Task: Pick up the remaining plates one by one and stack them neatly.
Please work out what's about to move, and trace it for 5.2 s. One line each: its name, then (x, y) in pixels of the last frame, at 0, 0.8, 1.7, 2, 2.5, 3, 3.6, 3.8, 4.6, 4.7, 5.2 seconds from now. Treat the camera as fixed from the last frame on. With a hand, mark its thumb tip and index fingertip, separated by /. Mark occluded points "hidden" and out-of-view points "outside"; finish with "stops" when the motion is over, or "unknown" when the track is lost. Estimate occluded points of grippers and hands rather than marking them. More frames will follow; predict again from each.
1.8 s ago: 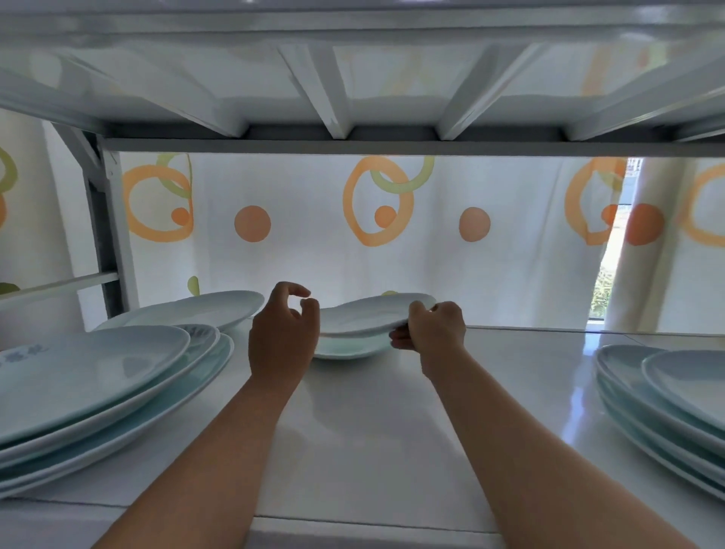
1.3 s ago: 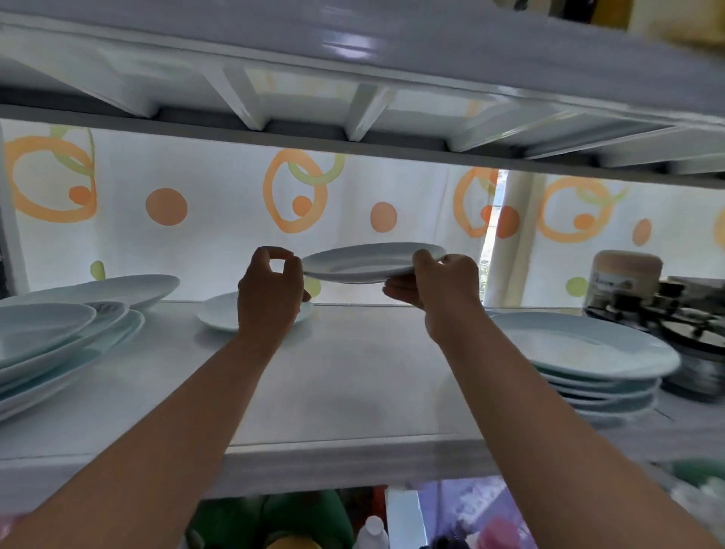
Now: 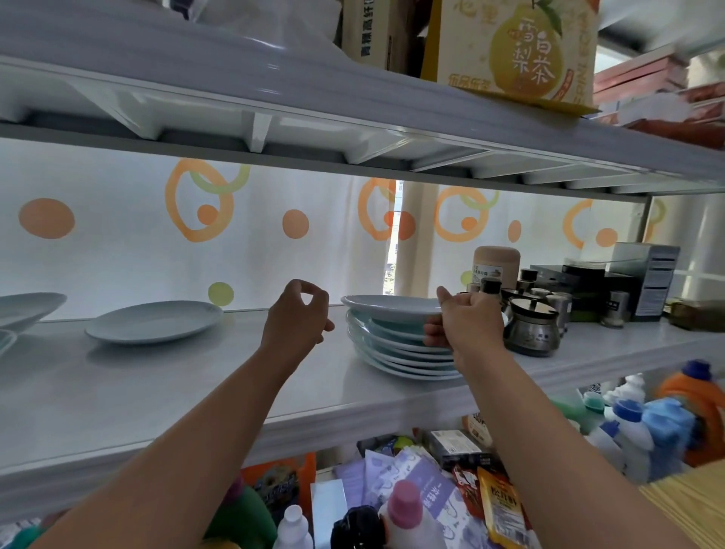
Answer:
pale blue plate: (399, 307) (442, 316) stops
pale blue plate: (154, 321) (154, 321) (154, 321) (154, 321) (159, 314) (178, 310) (241, 258) (311, 244) (425, 302) (423, 303) (409, 305)
left hand: (320, 289)/(321, 290) (253, 299)/(258, 304) (120, 305)/(129, 313) (120, 306)/(127, 313) (115, 305)/(122, 311) (115, 304)/(128, 307) (143, 269)/(155, 270) (196, 254)/(207, 255) (348, 274)/(353, 274) (347, 277)/(352, 276) (348, 283)/(352, 285)
right hand: (440, 289)/(445, 302) (342, 297)/(339, 297) (209, 305)/(210, 308) (202, 322)/(204, 339) (206, 322)/(208, 319) (222, 319)/(218, 311) (290, 260)/(294, 241) (350, 251)/(358, 230) (454, 298)/(469, 274) (455, 299)/(470, 270) (447, 299)/(448, 294)

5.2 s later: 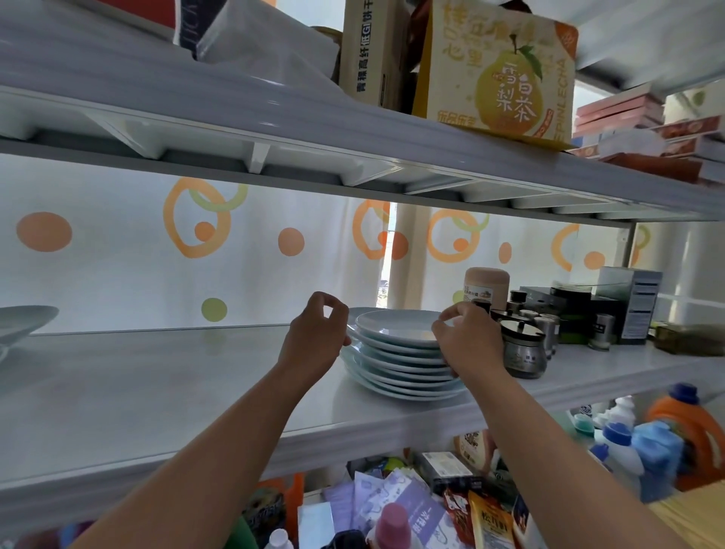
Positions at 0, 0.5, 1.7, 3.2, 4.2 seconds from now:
pale blue plate: (23, 320) (23, 320) (23, 320) (23, 320) outside
left hand: (339, 303)/(343, 304) (331, 306)/(333, 309) (146, 292)/(147, 299) outside outside
right hand: (435, 320)/(437, 315) (404, 316)/(405, 319) (178, 320)/(176, 307) outside (23, 322)/(21, 320)

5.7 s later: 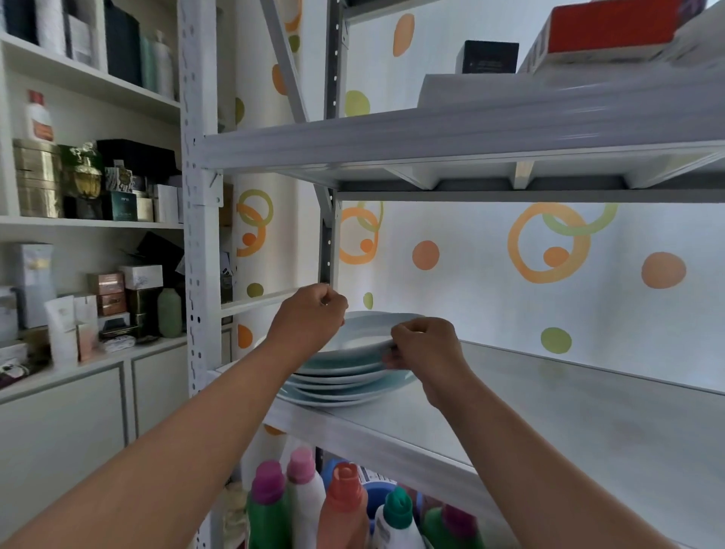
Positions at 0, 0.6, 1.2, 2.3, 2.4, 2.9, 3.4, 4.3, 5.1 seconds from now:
pale blue plate: hidden hidden (389, 321) (429, 301) (436, 291) (398, 283) (339, 302) (328, 331) (327, 328)
left hand: (337, 292)/(346, 305) (370, 296)/(373, 304) (374, 290)/(375, 299) (377, 282)/(376, 293) (378, 281)/(375, 294) (352, 283)/(355, 290) (283, 319)/(290, 314) (262, 331)/(260, 343) (412, 285)/(419, 302)
right hand: (398, 334)/(389, 338) (446, 312)/(442, 314) (425, 329)/(429, 339) (450, 321)/(454, 316) (460, 311)/(461, 307) (444, 298)/(439, 296) (439, 306)/(432, 302) (446, 321)/(437, 318) (494, 317)/(480, 312)

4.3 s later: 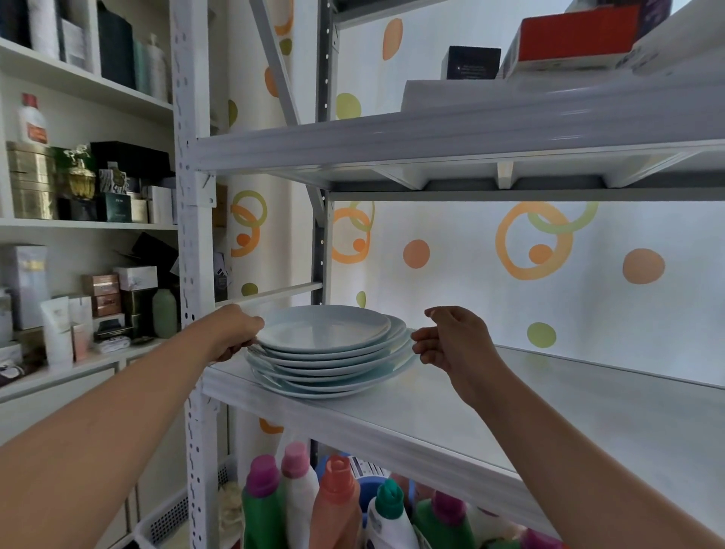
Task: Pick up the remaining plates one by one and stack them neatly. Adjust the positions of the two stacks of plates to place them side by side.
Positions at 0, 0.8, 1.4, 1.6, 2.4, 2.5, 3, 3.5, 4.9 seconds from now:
pale blue plate: (321, 327) (306, 324) stops
left hand: (255, 327)/(252, 338) (397, 280)/(404, 296) (584, 312)/(594, 329) (679, 328)/(692, 342) outside outside outside outside outside
right hand: (430, 315)/(422, 312) (474, 309)/(462, 305) (680, 317)/(657, 309) outside outside outside outside outside outside

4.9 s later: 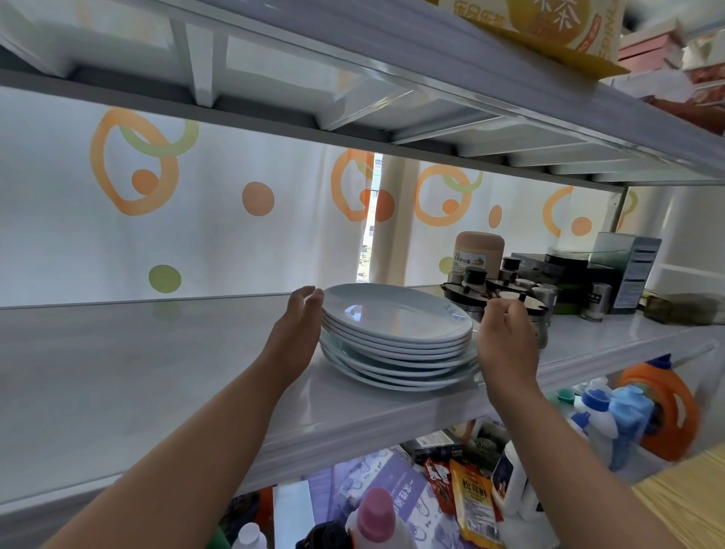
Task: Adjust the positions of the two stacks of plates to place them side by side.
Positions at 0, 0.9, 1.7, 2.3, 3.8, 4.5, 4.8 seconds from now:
left hand: (315, 288)/(318, 287) (313, 283)/(313, 274) (334, 306)/(346, 314) (329, 318)/(347, 314) outside unknown
right hand: (495, 304)/(482, 308) (488, 317)/(474, 320) (472, 328)/(451, 323) (473, 327)/(448, 315) outside outside outside

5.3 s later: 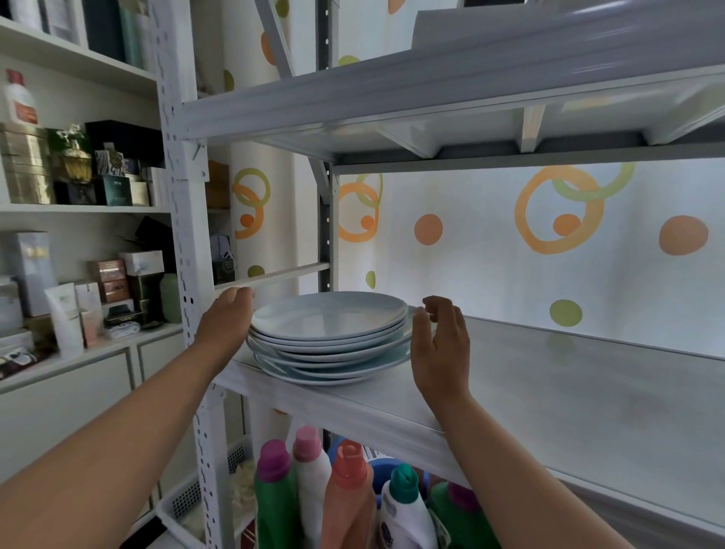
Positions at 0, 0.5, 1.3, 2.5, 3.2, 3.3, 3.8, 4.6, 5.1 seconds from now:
pale blue plate: (328, 338) (335, 341) (323, 346) (338, 351) (328, 356) (328, 356) (362, 354) (506, 366) (511, 370)
pale blue plate: (328, 315) (335, 316) (323, 319) (339, 324) (329, 328) (329, 327) (362, 326) (507, 336) (512, 338)
shorter stack of pale blue plates: (331, 362) (333, 362) (324, 365) (337, 367) (328, 370) (328, 370) (361, 370) (505, 382) (511, 384)
left hand: (244, 288)/(255, 294) (254, 291)/(265, 300) (248, 292)/(254, 303) (271, 321)/(279, 332) (262, 335)/(278, 324) (261, 336)/(281, 324) (295, 333)/(308, 312) (430, 335)/(448, 334) (434, 333)/(445, 338)
right hand: (421, 310)/(421, 303) (405, 316)/(400, 295) (402, 318)/(391, 309) (415, 319)/(416, 303) (391, 330)/(394, 347) (392, 331)/(397, 347) (425, 330)/(437, 350) (588, 348)/(607, 366) (598, 347)/(612, 372)

